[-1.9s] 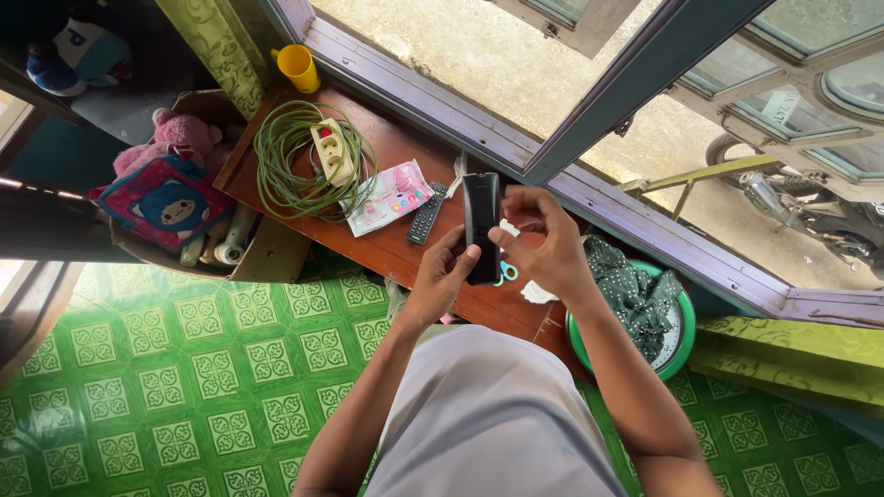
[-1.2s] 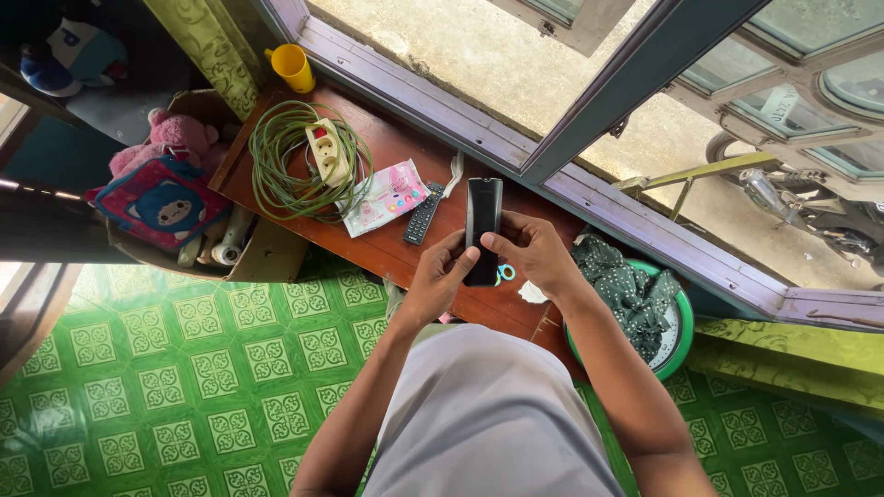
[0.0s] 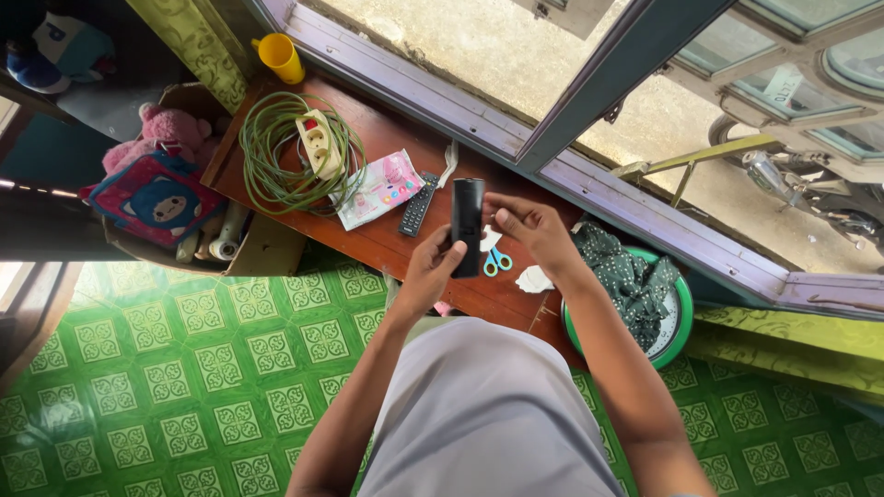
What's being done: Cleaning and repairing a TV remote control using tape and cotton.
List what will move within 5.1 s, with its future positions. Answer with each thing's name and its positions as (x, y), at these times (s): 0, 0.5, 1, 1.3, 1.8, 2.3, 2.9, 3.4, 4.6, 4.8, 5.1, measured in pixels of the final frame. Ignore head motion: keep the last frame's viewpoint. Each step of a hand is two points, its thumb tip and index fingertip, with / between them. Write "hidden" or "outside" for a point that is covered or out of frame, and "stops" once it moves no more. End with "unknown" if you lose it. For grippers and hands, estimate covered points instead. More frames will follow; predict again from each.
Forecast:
black TV remote with coloured buttons: (467, 228) (441, 244) (433, 250) (427, 251) (432, 261) (438, 268) (445, 264) (439, 250) (434, 223) (437, 237) (417, 222)
folded white cotton strip: (489, 239) (489, 239) (489, 239) (489, 239) (496, 219) (497, 228) (484, 225) (461, 229) (423, 180) (415, 146) (406, 197)
left hand: (463, 243)/(471, 228) (440, 256)/(447, 242) (434, 261)/(439, 250) (428, 263)/(434, 251) (432, 274)/(437, 262) (427, 276)/(443, 264) (433, 274)/(449, 261) (422, 256)/(435, 217) (422, 217)/(443, 190) (421, 229)/(442, 201) (405, 216)/(419, 188)
right hand: (496, 215)/(485, 198) (489, 239)/(491, 228) (474, 251)/(481, 230) (472, 250)/(479, 228) (485, 240)/(481, 230) (494, 227)/(491, 220) (503, 218)/(492, 209) (485, 236)/(489, 228) (411, 285)/(440, 203) (423, 248)/(453, 163) (402, 296)/(427, 217)

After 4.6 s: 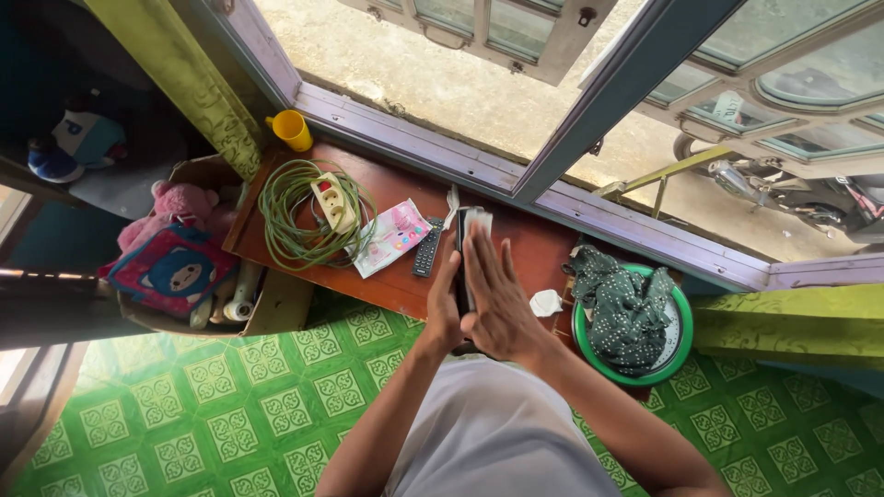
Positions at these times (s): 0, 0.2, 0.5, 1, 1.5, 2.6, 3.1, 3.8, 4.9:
black TV remote with coloured buttons: (463, 260) (468, 272) (447, 261) (464, 267) (478, 264) (485, 253) (521, 269) (548, 262) (558, 248)
folded white cotton strip: (479, 224) (475, 195) (461, 239) (477, 206) (467, 243) (462, 259) (472, 261) stops
left hand: (453, 256)/(466, 228) (453, 267)/(467, 238) (436, 257)/(444, 229) (460, 255)/(479, 223) (472, 278)/(474, 255) (483, 267)/(477, 246) (479, 276)/(481, 265) (514, 293)/(512, 288) (489, 298)/(488, 293)
right hand: (459, 320)/(472, 241) (470, 283)/(482, 203) (452, 332)/(460, 255) (461, 297)/(474, 221) (490, 238)/(471, 233) (495, 265)/(493, 255) (525, 280)/(525, 271) (551, 269)/(555, 265) (564, 256)/(568, 246)

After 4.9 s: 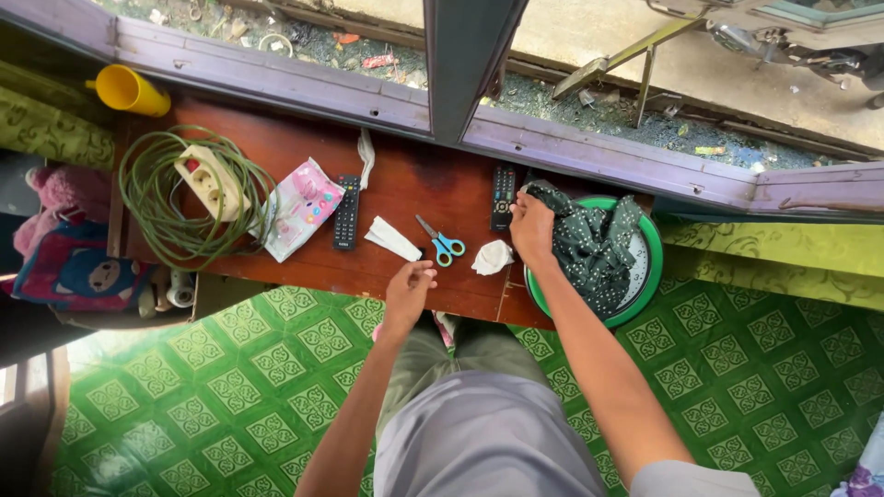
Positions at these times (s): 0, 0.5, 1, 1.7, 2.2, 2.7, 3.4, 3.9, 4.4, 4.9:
black TV remote with coloured buttons: (504, 199) (501, 197) (501, 197) (501, 197) (501, 197) (498, 195) (401, 240) (334, 270) (305, 271) (299, 265)
crumpled white cotton wad: (492, 257) (487, 258) (457, 225) (448, 219) stops
small flat black plastic piece: (423, 254) (423, 254) (423, 254) (424, 261) (498, 217) hidden hidden (375, 255) (330, 263) (327, 267)
left hand: (429, 272)/(430, 263) (414, 292)/(413, 284) (418, 297)/(418, 290) (409, 309)/(408, 300) (430, 287)/(430, 280) (452, 269)/(453, 260) (401, 245)/(410, 221) (333, 269)/(349, 248) (312, 272)/(320, 237) (311, 268)/(310, 227)
right hand: (514, 206)/(519, 193) (493, 270)/(488, 252) (458, 242)/(461, 217) (426, 266)/(431, 258) (490, 221)/(491, 213) (484, 218)/(509, 191) (404, 276)/(419, 222) (363, 271)/(376, 224) (345, 269)/(322, 250) (337, 278)/(322, 265)

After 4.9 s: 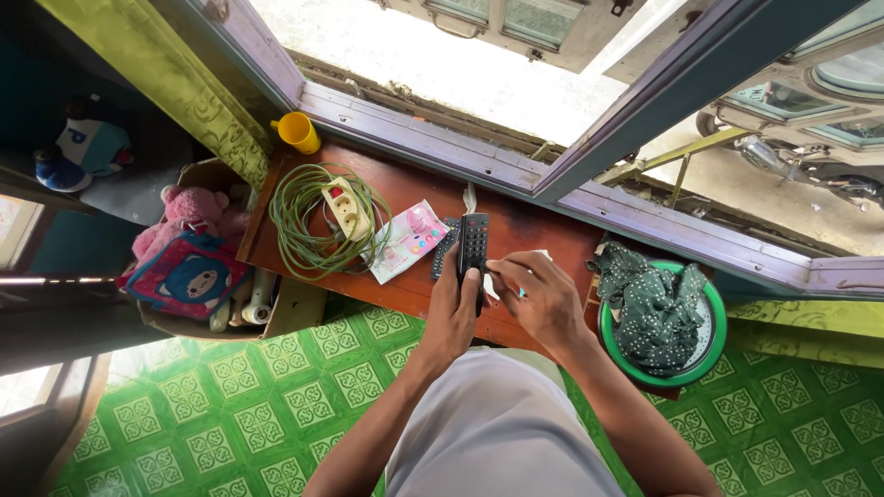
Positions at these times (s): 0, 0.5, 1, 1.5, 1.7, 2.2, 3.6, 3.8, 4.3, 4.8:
small flat black plastic piece: (488, 269) (473, 263) (473, 256) (471, 251) (483, 248) (480, 246) (475, 242) (478, 241) (515, 224) (498, 236)
left hand: (474, 269)/(471, 237) (458, 268)/(459, 243) (459, 264)/(461, 236) (467, 259)/(470, 248) (469, 260)/(472, 246) (468, 261)/(474, 250) (466, 259)/(460, 234) stops
right hand: (493, 280)/(493, 265) (490, 285)/(481, 263) (481, 267)/(478, 253) (480, 261)/(481, 246) (488, 261)/(492, 247) (488, 257)/(490, 245) (478, 250)/(480, 245) (481, 248)/(483, 244) (520, 229)/(523, 217) (503, 244)/(510, 234)

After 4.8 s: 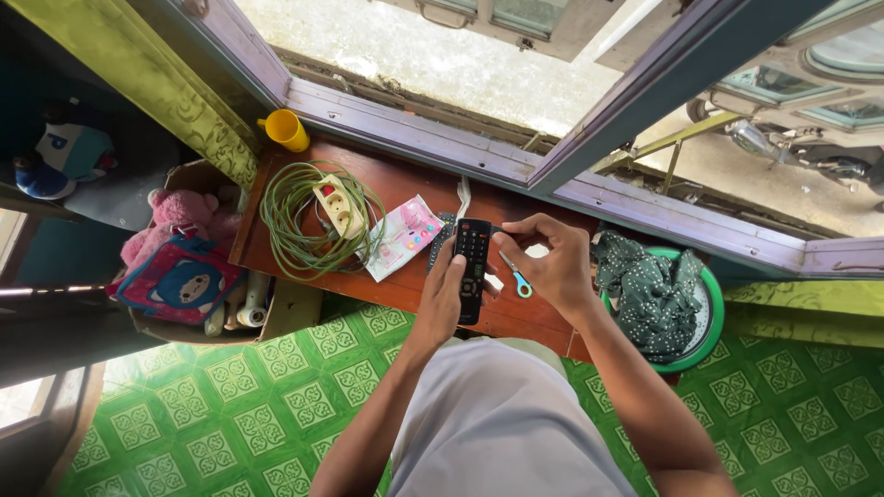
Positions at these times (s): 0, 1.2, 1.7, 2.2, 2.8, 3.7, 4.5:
small flat black plastic piece: (496, 231) (488, 254) (484, 250) (492, 236) (488, 254) (492, 257) (524, 276)
right hand: (501, 239)/(508, 228) (495, 256)/(504, 253) (490, 258)/(499, 254) (491, 246)/(496, 227) (489, 269)/(490, 251) (497, 262)/(498, 248) (524, 290)/(519, 272)

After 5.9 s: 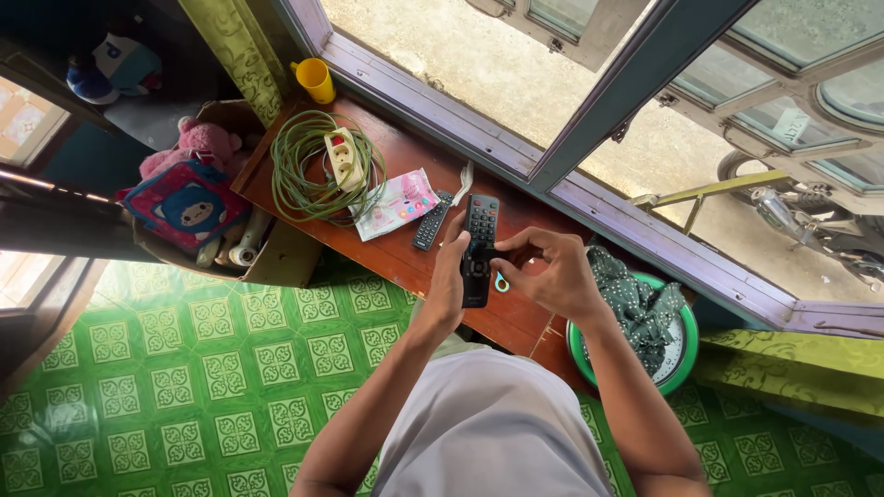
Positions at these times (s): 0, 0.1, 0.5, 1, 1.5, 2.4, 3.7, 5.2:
black TV remote with coloured buttons: (478, 251) (478, 254) (483, 266) (482, 267) (481, 266) (480, 270) (485, 272) (487, 248)
small flat black plastic piece: (492, 254) (495, 271) (500, 266) (505, 249) (503, 249) (504, 248) (516, 223) (512, 242)
left hand: (464, 235)/(477, 211) (463, 237)/(478, 214) (464, 242)/(486, 229) (466, 243)/(486, 232) (465, 242)/(485, 232) (465, 245)/(486, 234) (470, 249)/(490, 233) (499, 271)/(485, 233)
right hand: (496, 267)/(497, 251) (500, 278)/(500, 262) (505, 279)/(506, 262) (506, 264)/(510, 248) (506, 256)/(512, 242) (504, 262)/(507, 248) (518, 238)/(524, 225) (511, 252)/(513, 226)

